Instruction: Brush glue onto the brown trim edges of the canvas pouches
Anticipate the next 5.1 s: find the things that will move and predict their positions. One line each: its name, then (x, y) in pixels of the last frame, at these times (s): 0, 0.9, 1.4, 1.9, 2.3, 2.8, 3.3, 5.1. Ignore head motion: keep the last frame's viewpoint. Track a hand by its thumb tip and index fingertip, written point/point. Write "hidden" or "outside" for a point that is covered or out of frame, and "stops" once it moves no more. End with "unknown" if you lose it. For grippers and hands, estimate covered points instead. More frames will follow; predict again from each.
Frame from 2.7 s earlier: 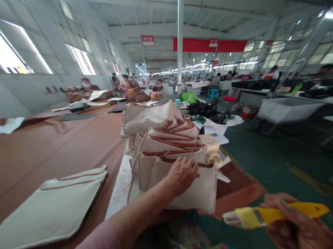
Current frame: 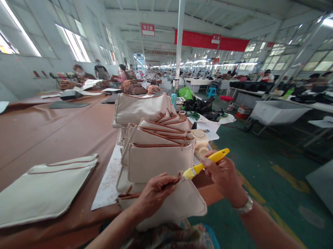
yellow-handled glue brush: (206, 163) (223, 178) (235, 183) (247, 188) (231, 187) (210, 178) (194, 175) hidden
cream canvas pouch with brown trim: (169, 206) (157, 228) outside (140, 213) (146, 214) (147, 213) (149, 219) outside
left hand: (176, 186)/(178, 190) (173, 216)/(173, 215) outside/(202, 248) (146, 177)/(143, 177) (153, 194)/(150, 198) (162, 178)/(157, 187) (161, 195)/(166, 194) (31, 174)/(20, 183)
right hand: (203, 157)/(205, 159) (217, 168)/(218, 171) unknown

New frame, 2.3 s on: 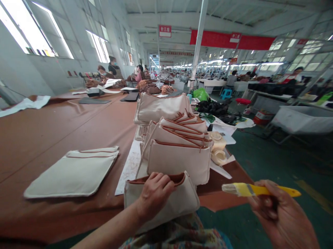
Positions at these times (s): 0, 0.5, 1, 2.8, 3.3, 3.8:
yellow-handled glue brush: (260, 190) (236, 178) (218, 173) hidden (251, 173) (258, 161)
cream canvas pouch with brown trim: (165, 204) (165, 203) (173, 209) (16, 192) (139, 142) (139, 142)
left hand: (174, 186)/(172, 189) (182, 173)/(176, 181) (183, 188)/(187, 188) (80, 154)/(72, 160) (176, 156)/(179, 153) (192, 178)/(190, 180)
right hand: (261, 180)/(261, 188) (237, 171)/(240, 179) (217, 163)/(219, 167) unknown

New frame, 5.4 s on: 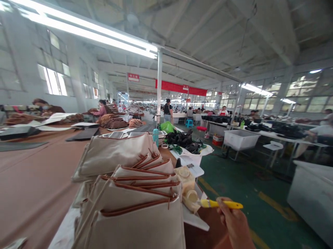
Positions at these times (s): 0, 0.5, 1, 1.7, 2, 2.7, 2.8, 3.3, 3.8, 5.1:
yellow-handled glue brush: (220, 204) (216, 198) (200, 190) (212, 200) (208, 205) (217, 204) (223, 206) (231, 237) (227, 244) outside
cream canvas pouch with brown trim: (139, 228) (139, 228) (139, 228) outside outside outside outside outside outside outside
right hand: (218, 202)/(218, 202) (213, 195)/(213, 197) (197, 191)/(196, 194) (207, 202)/(206, 201) (204, 205)/(202, 204) (216, 198)/(214, 206) (217, 200)/(218, 208) (230, 225)/(229, 230) (219, 233)/(218, 237) (209, 248)/outside

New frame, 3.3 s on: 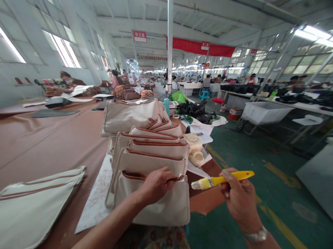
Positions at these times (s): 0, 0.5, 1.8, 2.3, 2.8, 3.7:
yellow-handled glue brush: (223, 180) (218, 182) (206, 189) (215, 188) (223, 187) (169, 179)
cream canvas pouch with brown trim: (155, 201) (151, 207) (125, 213) outside outside outside
left hand: (173, 181)/(174, 185) (170, 193)/(170, 196) (161, 220)/(152, 221) (171, 248)/(156, 230) (124, 198)/(123, 195) (139, 216)/(141, 218)
right hand: (224, 172)/(222, 176) (212, 175)/(211, 178) (201, 182)/(202, 188) unknown

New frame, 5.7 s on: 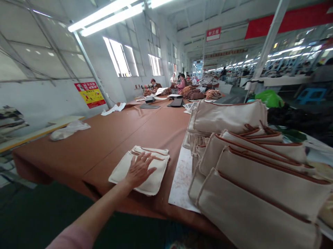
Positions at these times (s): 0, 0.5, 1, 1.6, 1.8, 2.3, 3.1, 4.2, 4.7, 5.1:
cream canvas pouch with brown trim: (139, 173) (141, 152) (143, 146) stops
cream canvas pouch with brown trim: (255, 216) (255, 216) (252, 212) (248, 220) (263, 236) (269, 239) outside outside outside (244, 228)
left hand: (154, 169)/(154, 160) (158, 164)/(154, 154) (304, 221)/(299, 207) (308, 224)/(300, 222) (310, 223)/(295, 224) (325, 227)/(315, 231) outside outside outside/(303, 220) unknown

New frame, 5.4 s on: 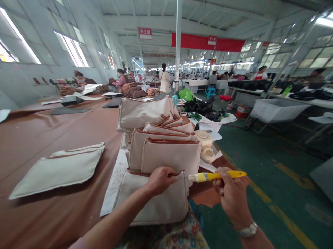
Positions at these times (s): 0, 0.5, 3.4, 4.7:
yellow-handled glue brush: (217, 176) (210, 177) hidden (225, 153)
cream canvas pouch with brown trim: (153, 199) (163, 209) (58, 179) (58, 179)
cream canvas pouch with brown trim: (171, 156) (171, 156) (165, 158) (162, 190)
left hand: (176, 179)/(176, 179) (180, 187)/(181, 187) (158, 149)/(158, 145) (174, 163)/(173, 166)
right hand: (218, 170)/(218, 176) (214, 168)/(212, 173) unknown

